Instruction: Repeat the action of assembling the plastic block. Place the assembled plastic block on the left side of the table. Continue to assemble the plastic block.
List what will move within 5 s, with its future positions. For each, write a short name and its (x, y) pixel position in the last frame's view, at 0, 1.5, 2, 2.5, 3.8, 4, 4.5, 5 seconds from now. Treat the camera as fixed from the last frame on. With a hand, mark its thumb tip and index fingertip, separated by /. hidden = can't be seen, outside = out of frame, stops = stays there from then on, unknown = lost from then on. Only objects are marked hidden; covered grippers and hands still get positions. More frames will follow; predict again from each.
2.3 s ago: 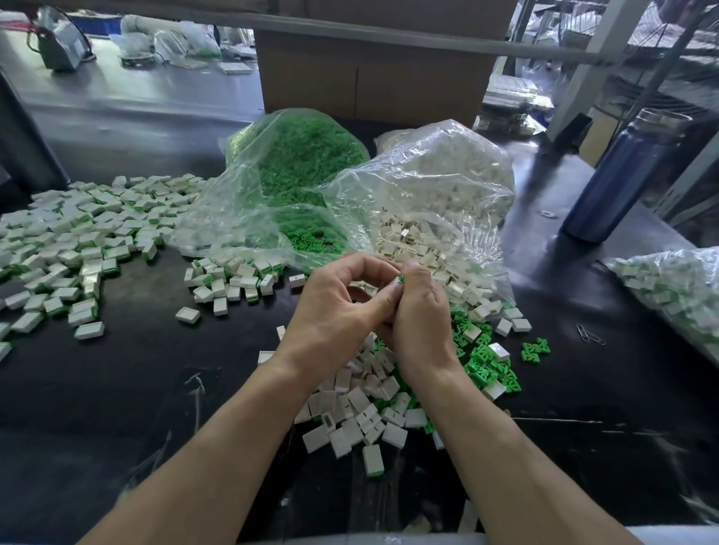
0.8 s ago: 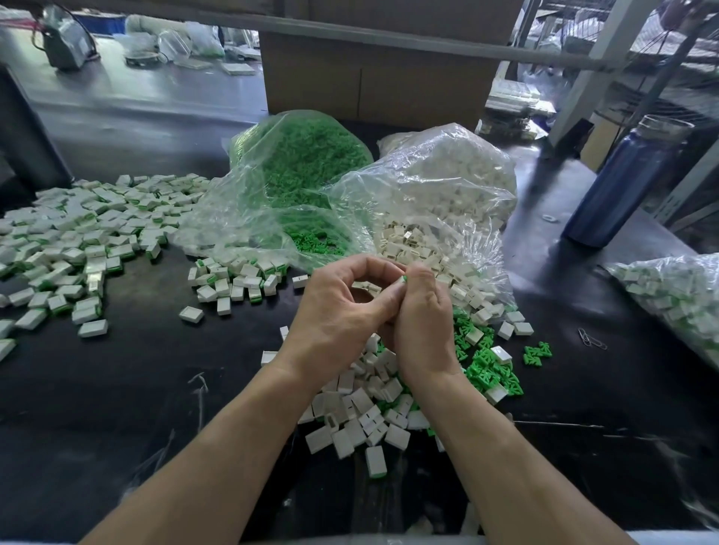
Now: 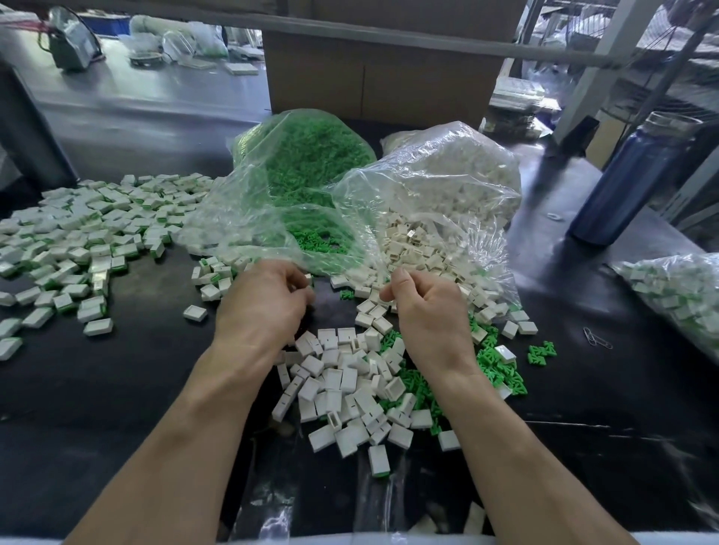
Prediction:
green plastic insert: (347, 294) (367, 286) (379, 275) (394, 272) (376, 273) (377, 277) (373, 289) (369, 292)
white plastic block: hidden hidden hidden hidden (369, 277) (370, 279) (368, 290) (365, 293)
left hand: (310, 288)/(311, 290) (362, 277)/(359, 287) (366, 273)/(370, 280) (370, 318)/(374, 316) (367, 278)/(372, 272) (368, 282)/(371, 275) (360, 291)/(370, 287) (354, 296)/(368, 290)
right hand: (396, 268)/(379, 299) (373, 281)/(370, 273) (388, 271)/(379, 260) (406, 268)/(398, 264) (386, 271)/(379, 270) (386, 273)/(378, 271) (380, 284)/(374, 290) (377, 286)/(371, 299)

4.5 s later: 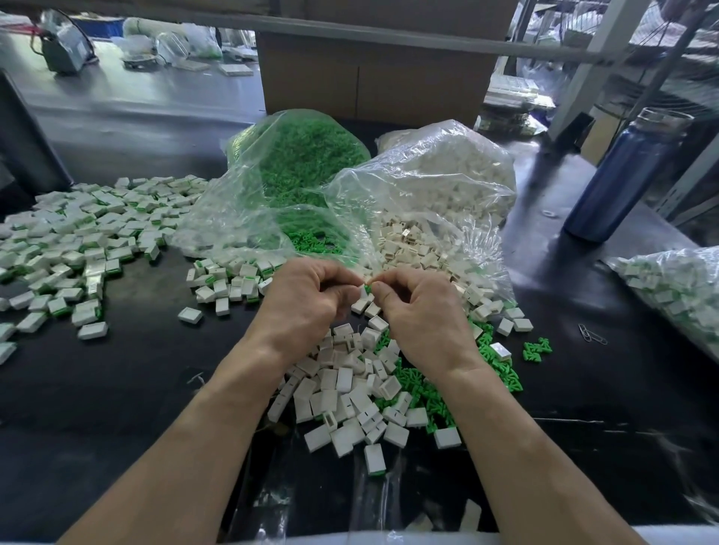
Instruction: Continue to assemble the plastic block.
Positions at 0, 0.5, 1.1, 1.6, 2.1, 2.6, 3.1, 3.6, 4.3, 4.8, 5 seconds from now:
green plastic insert: (367, 289) (364, 292) (384, 285) (402, 279) (407, 282) (410, 280) (407, 282) hidden hidden hidden hidden
white plastic block: (363, 290) (359, 293) (368, 292) (395, 281) (403, 282) (404, 280) (404, 281) (403, 280) (303, 279) hidden hidden
left hand: (355, 290)/(365, 286) (349, 296)/(363, 289) (361, 290)/(370, 288) (391, 283)/(395, 279) (399, 287)/(403, 284) (399, 287)/(403, 282) (400, 289)/(402, 285) (400, 287)/(402, 284) (305, 281)/(306, 282) (286, 270)/(283, 276) (332, 283)/(332, 289)
right hand: (374, 283)/(369, 289) (371, 285)/(365, 298) (376, 280)/(370, 290) (414, 243)/(367, 304) (415, 261)/(372, 288) (414, 256)/(382, 297) (412, 262)/(369, 284) (415, 261)/(372, 283) (407, 255)/(384, 298) (390, 282)/(391, 313) (373, 304)/(385, 317)

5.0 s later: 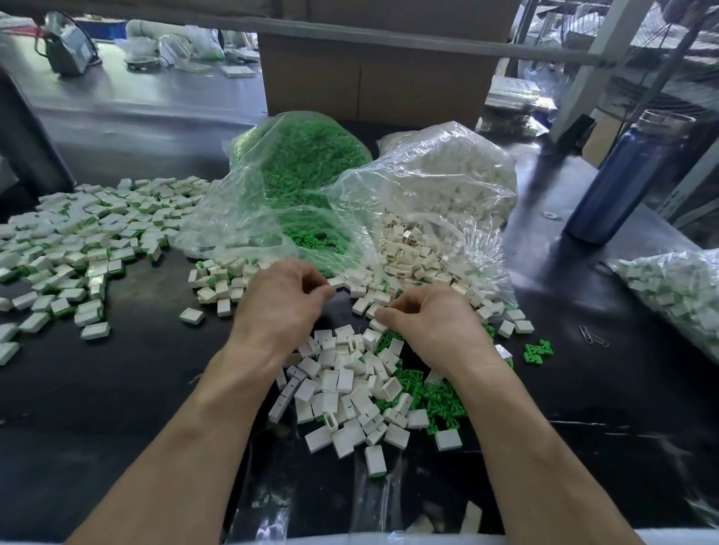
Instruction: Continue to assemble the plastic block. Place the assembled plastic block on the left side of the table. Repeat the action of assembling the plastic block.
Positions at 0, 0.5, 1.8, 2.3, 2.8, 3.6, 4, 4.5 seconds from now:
green plastic insert: hidden hidden (372, 277) (371, 279) (367, 286) (367, 285) (367, 284) (364, 296)
left hand: (334, 284)/(333, 290) (357, 294)/(370, 290) (359, 285)/(359, 275) (364, 282)/(367, 279) (361, 287)/(368, 281) (360, 288)/(371, 282) (360, 289)/(369, 281) (355, 303)/(369, 291)
right hand: (374, 305)/(386, 318) (375, 294)/(379, 299) (378, 278)/(379, 272) (378, 282)/(378, 277) (375, 288)/(372, 287) (377, 285)/(375, 284) (376, 286)/(373, 284) (373, 299)/(369, 300)

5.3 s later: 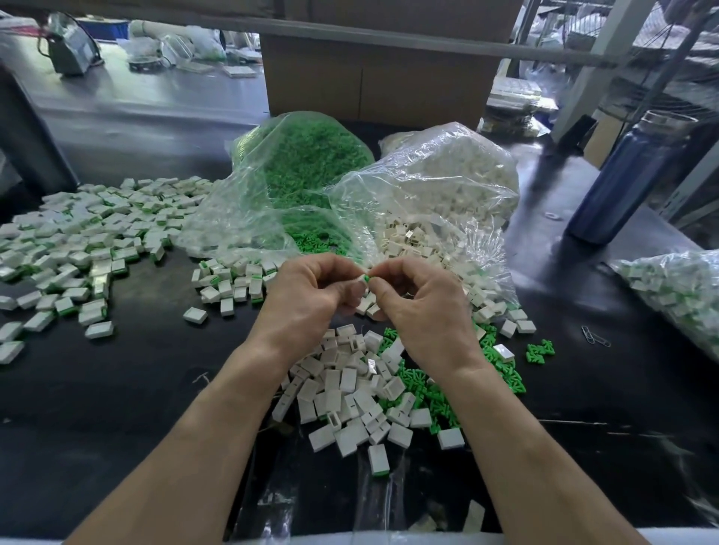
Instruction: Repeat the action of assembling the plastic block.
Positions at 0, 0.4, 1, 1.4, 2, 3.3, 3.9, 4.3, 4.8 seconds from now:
green plastic insert: (366, 278) (374, 280) (385, 285) (393, 288) (400, 283) (399, 280) (370, 282) (375, 287) (365, 285)
white plastic block: (362, 279) (364, 291) (377, 289) (386, 288) (395, 284) (394, 280) (365, 282) (371, 287) (362, 285)
left hand: (361, 286)/(365, 282) (356, 296)/(371, 287) (358, 301)/(371, 296) (385, 294)/(386, 291) (395, 293)/(393, 290) (395, 290)/(398, 287) (362, 289)/(371, 278) (366, 295)/(375, 281) (362, 286)/(359, 280)
right hand: (373, 284)/(369, 282) (371, 292)/(369, 294) (370, 300)/(363, 299) (407, 250)/(372, 307) (407, 255)/(367, 289) (412, 248)/(364, 275) (373, 286)/(374, 288) (377, 294)/(378, 295) (369, 289)/(366, 280)

